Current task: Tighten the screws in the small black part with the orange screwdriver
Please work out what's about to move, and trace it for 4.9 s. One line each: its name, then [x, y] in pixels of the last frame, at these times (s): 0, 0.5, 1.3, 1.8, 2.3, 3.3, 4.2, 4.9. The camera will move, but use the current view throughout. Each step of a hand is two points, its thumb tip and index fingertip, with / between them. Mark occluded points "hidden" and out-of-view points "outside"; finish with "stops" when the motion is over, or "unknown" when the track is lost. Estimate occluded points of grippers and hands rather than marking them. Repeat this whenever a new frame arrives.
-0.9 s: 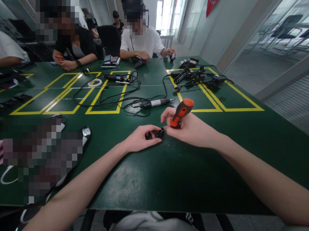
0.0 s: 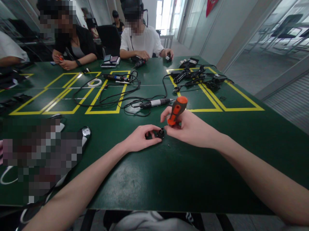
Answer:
orange and black screwdriver: [176, 112] [179, 113] [182, 114] [181, 116] [185, 117] [182, 114] [187, 118] [186, 117]
right hand: [167, 130]/[163, 126] [166, 129]/[162, 122] [166, 127]/[165, 126] [167, 131]/[162, 124] [167, 129]/[162, 125] [164, 125]/[164, 126] [167, 128]/[165, 126] [168, 131]/[164, 126]

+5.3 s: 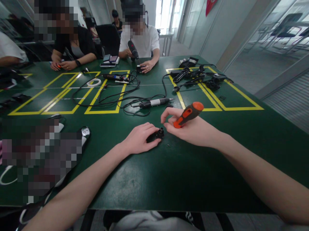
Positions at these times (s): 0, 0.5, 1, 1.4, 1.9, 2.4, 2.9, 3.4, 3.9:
orange and black screwdriver: [186, 116] [187, 117] [178, 110] [177, 111] [180, 110] [180, 112] [181, 112] [180, 112] [182, 114]

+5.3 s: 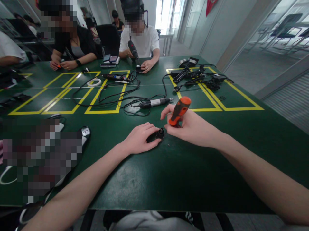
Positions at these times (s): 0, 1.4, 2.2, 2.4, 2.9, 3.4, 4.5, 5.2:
orange and black screwdriver: [178, 113] [178, 111] [183, 115] [179, 113] [183, 113] [181, 114] [182, 113] [186, 117]
right hand: [169, 130]/[162, 123] [169, 130]/[162, 124] [164, 124]/[162, 124] [167, 128]/[162, 123] stops

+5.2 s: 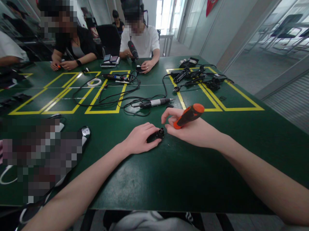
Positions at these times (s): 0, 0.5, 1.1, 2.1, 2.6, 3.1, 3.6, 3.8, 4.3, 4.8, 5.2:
orange and black screwdriver: [186, 117] [185, 116] [179, 112] [183, 116] [186, 116] [190, 119] [186, 116] [183, 111] [185, 116] [184, 115] [178, 110]

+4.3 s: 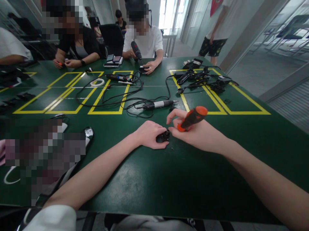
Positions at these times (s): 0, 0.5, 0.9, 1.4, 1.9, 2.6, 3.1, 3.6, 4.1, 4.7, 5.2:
orange and black screwdriver: [190, 120] [189, 119] [183, 113] [184, 113] [188, 115] [188, 119] [186, 120] [191, 121] [190, 116] [189, 123] [193, 116]
right hand: [171, 132]/[169, 127] [172, 132]/[169, 126] [174, 133]/[171, 129] [174, 132]/[171, 125] [175, 133]/[172, 126] [171, 133]/[175, 131] [172, 135]/[174, 132] [177, 132]/[175, 133] [178, 129]/[175, 137] [176, 134]/[175, 135] [178, 129]/[174, 135]

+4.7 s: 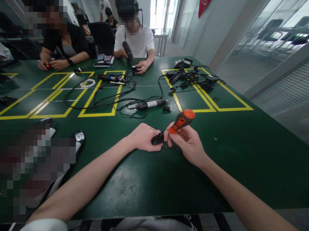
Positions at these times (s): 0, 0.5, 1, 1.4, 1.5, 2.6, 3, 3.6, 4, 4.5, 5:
orange and black screwdriver: [181, 122] [184, 115] [183, 116] [186, 120] [183, 119] [184, 118] [185, 122] [184, 119] [188, 119] [188, 121] [185, 121]

